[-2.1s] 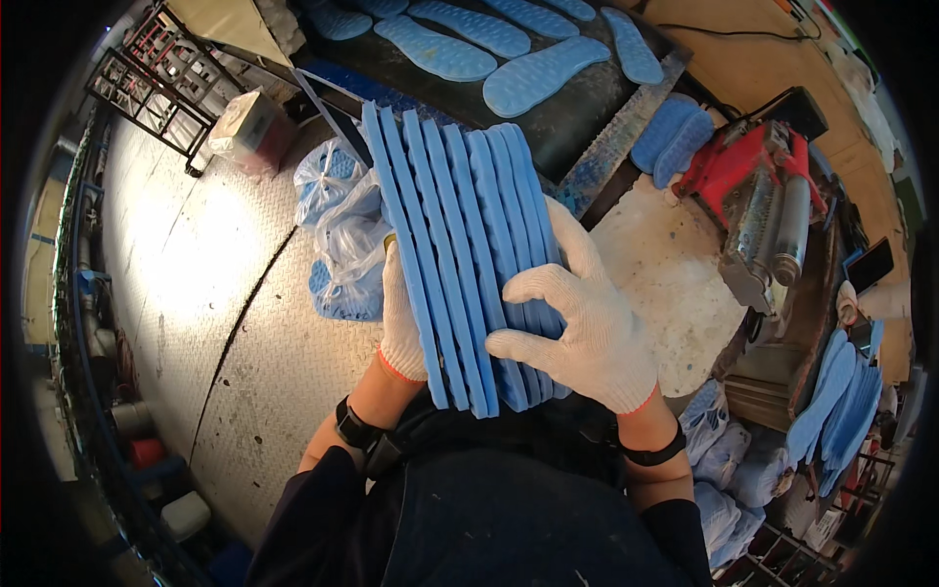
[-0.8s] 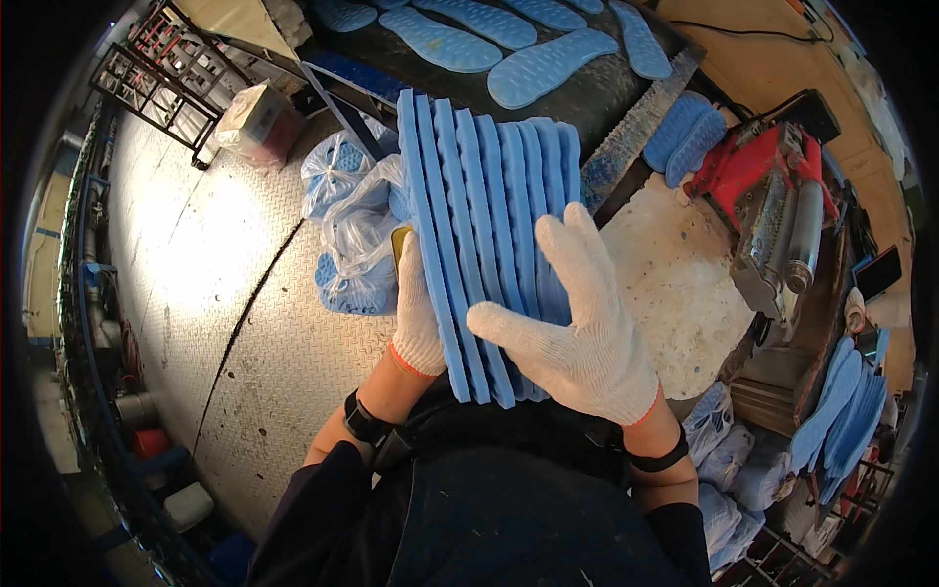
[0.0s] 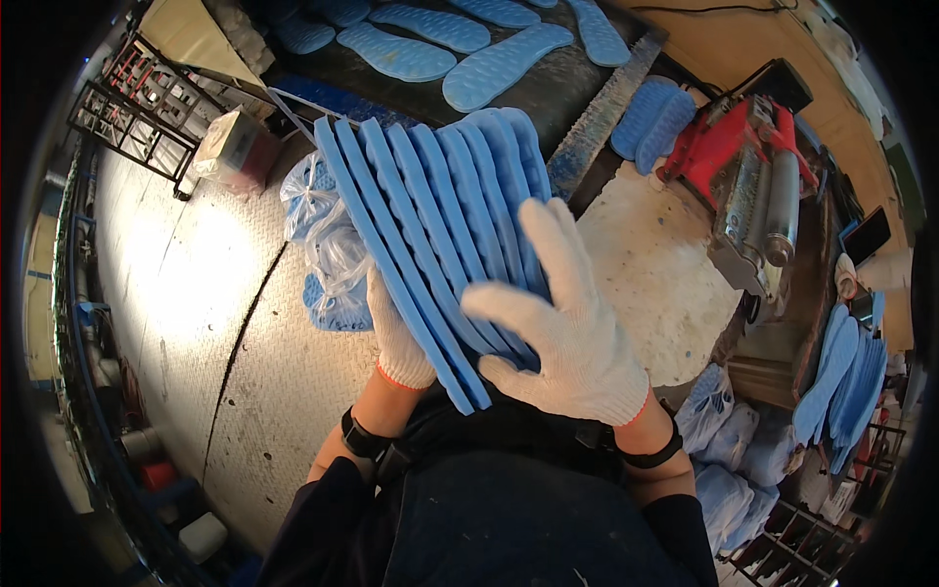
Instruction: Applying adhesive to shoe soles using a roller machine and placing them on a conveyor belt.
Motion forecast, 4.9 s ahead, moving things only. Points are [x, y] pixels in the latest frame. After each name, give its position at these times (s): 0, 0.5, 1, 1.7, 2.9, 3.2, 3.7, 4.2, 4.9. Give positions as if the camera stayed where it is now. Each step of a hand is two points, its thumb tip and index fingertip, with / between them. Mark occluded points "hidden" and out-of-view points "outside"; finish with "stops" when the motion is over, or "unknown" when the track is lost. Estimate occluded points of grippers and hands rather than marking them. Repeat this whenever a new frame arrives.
stack of blue shoe soles: [452, 242] [471, 239] [611, 257] [626, 289] [625, 306] [621, 301] [627, 255] [601, 230] [562, 273]
small bunch of blue shoe soles: [393, 267] [413, 271] [468, 230] [656, 127] [664, 129] stops
left hand: [359, 262]/[421, 218] [386, 271]/[438, 236] [478, 248]/[509, 219] [684, 89]/[681, 84] [608, 310]/[587, 267] [628, 316]/[597, 250] [640, 277]/[603, 233] [577, 320]/[576, 306] [406, 221]/[405, 228]
right hand: [498, 357]/[478, 293] [509, 363]/[543, 231] [600, 351]/[665, 269] [623, 343]/[654, 286] [656, 352]/[618, 295] [648, 355]/[609, 307] [644, 320]/[625, 287] [657, 289]/[671, 270] [555, 172]/[550, 160]

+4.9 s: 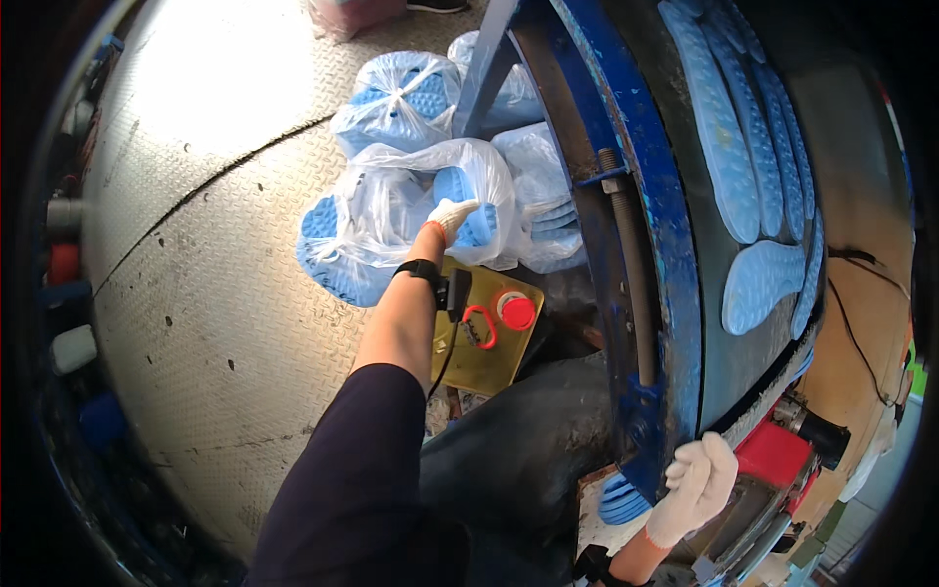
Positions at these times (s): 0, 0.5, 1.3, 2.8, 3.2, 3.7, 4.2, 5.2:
stack of blue shoe soles: [462, 203] [458, 197] [393, 207] outside outside outside [641, 582] [636, 569]
small bunch of blue shoe soles: hidden hidden hidden [573, 568] [579, 555] [600, 567] stops
left hand: [473, 213]/[463, 213] [487, 210]/[464, 212] [385, 199]/[392, 193] [588, 518]/[622, 483] [606, 488]/[638, 477] [638, 513]/[673, 506] [633, 511]/[658, 482] [629, 515]/[669, 506]
right hand: [702, 457]/[708, 438] [718, 476]/[720, 456] [701, 456]/[709, 434] outside/[668, 563] [604, 586]/outside outside/[621, 585] outside outside

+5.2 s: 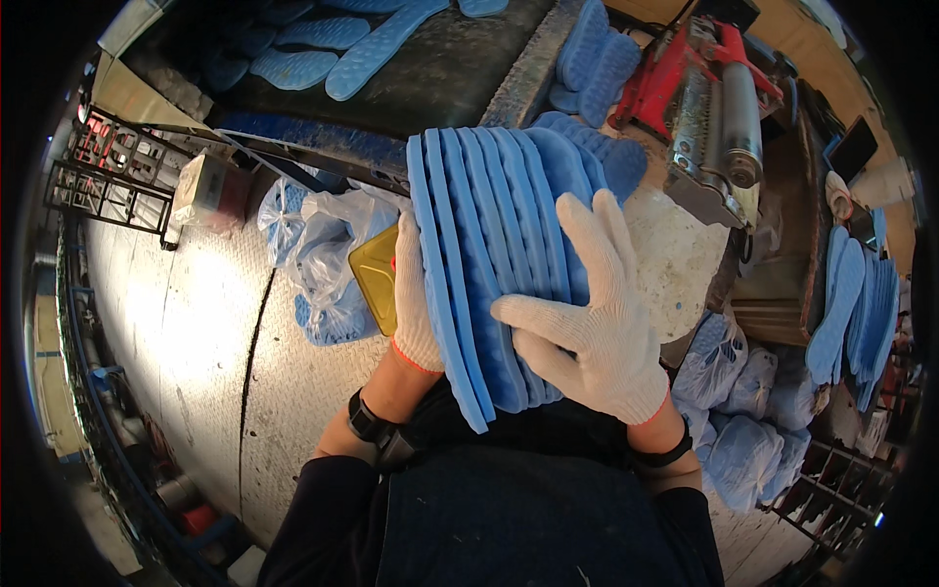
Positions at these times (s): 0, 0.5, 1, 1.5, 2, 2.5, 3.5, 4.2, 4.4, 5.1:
stack of blue shoe soles: [506, 261] [530, 237] [651, 334] [663, 283] stops
small bunch of blue shoe soles: [443, 286] [466, 287] [610, 341] [574, 302] [739, 334] hidden hidden hidden hidden hidden
white plastic bag with black writing: [330, 252] [330, 252] [330, 252] [330, 252] [330, 252] [330, 252] [332, 257] [239, 253] [204, 320] [223, 432]
few blue shoe soles: hidden hidden hidden hidden hidden hidden [355, 224] [269, 253] [245, 311] [395, 424]
left hand: [388, 223]/[478, 192] [406, 244]/[482, 208] [614, 300]/[631, 312] [572, 267]/[591, 273] [645, 325]/[642, 313] [390, 304]/[408, 301] [353, 292]/[335, 268] [272, 282]/[267, 276] [244, 365]/[236, 352] [255, 439]/[250, 423]
right hand: [524, 331]/[513, 310] [554, 338]/[632, 241] [634, 366]/[704, 306] [659, 294]/[715, 263] [748, 342]/[755, 307] [763, 178]/[765, 173] [595, 238]/[580, 225] [425, 230]/[410, 222] [276, 265]/[262, 256] [331, 374]/[321, 368]

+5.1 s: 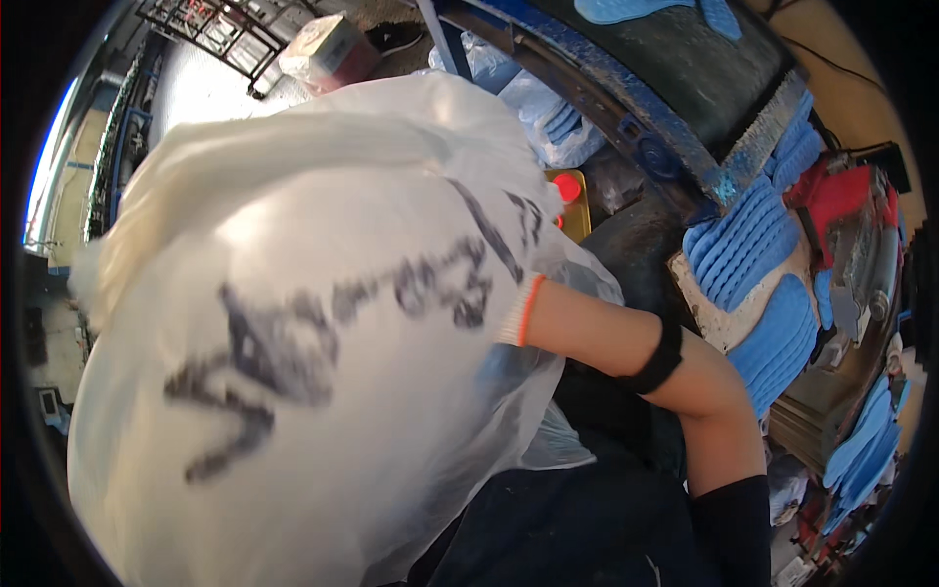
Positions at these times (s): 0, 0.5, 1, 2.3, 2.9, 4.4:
white plastic bag with black writing: [323, 323] [409, 288] [420, 248] [414, 309] [610, 201] [587, 319]
few blue shoe soles: [506, 374] [468, 286] [569, 250] [506, 305] hidden [872, 365]
left hand: [350, 341]/[352, 320] [361, 294]/[363, 273] [379, 279]/[381, 254] [454, 309]/[450, 277] [530, 320]/[533, 275] [552, 312]/[568, 290]
right hand: [462, 295]/[449, 282] [484, 226]/[478, 218] [563, 295]/[547, 277] [500, 252]/[491, 244] [496, 259]/[484, 242] [877, 359]/[883, 350]

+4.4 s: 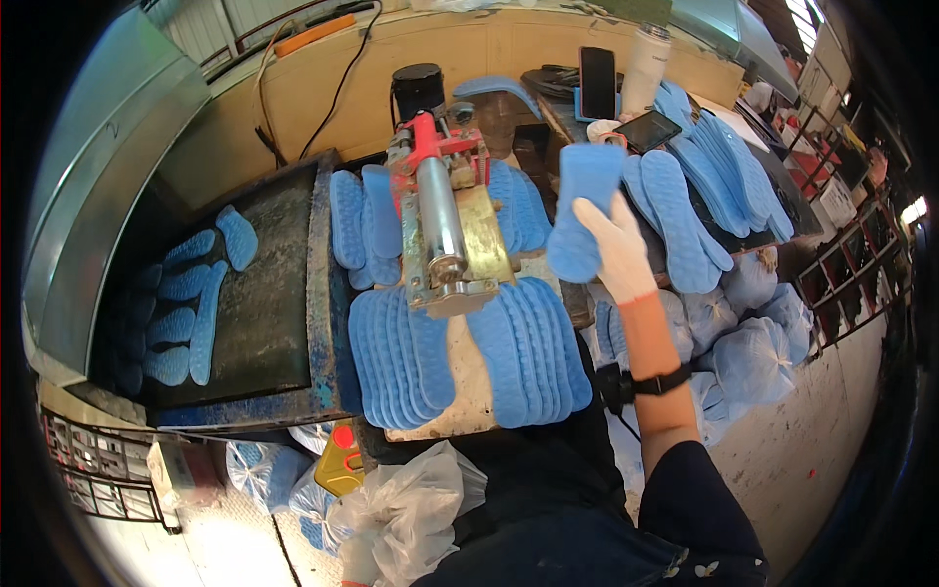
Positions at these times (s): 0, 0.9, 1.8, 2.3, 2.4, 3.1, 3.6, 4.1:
white plastic bag with black writing: [411, 506] [588, 465] [579, 230] [580, 204] [580, 195] [531, 208] stops
few blue shoe soles: [584, 210] [515, 203] [515, 203] [515, 203] [515, 203] [515, 203] hidden hidden
left hand: [398, 522]/[394, 499] [505, 476]/[514, 443] [467, 470]/[470, 446] [484, 459]/[484, 439] [474, 463]/[474, 441] [443, 478]/[437, 456] [347, 511]/[347, 500] [310, 429]/[299, 426]
right hand: [578, 201]/[578, 180] [557, 482]/[516, 422] [604, 243]/[606, 236] [591, 232]/[590, 224] [592, 231]/[591, 222] [596, 210]/[591, 202] [453, 335]/[443, 335] [297, 412]/[258, 382]

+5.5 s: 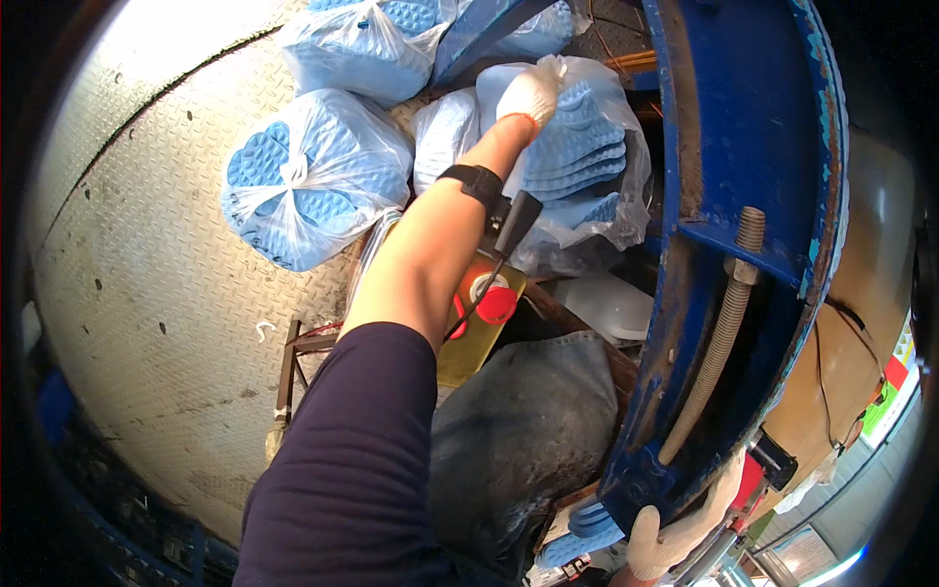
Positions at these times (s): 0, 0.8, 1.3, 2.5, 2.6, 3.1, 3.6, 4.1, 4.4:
plastic bag full of blue soles: [565, 161] [478, 160] [463, 145] [469, 225] stops
single blue shoe sole: hidden hidden hidden hidden hidden hidden [574, 523] [587, 554] [570, 545]
left hand: [551, 80]/[552, 70] [392, 120]/[408, 129] [354, 153]/[360, 140] [678, 518]/[707, 492] [692, 512]/[718, 491] [678, 462]/[698, 444] [682, 448]/[702, 433] [657, 514]/[669, 489] [605, 542]/[601, 519]
right hand: [646, 507]/[733, 460] [649, 482]/[720, 444] [651, 475]/[721, 439] [590, 528]/[617, 525] [588, 524]/[620, 523] [568, 496]/[592, 496] [598, 518]/[599, 509] [603, 552]/[616, 532] [590, 551]/[596, 520]

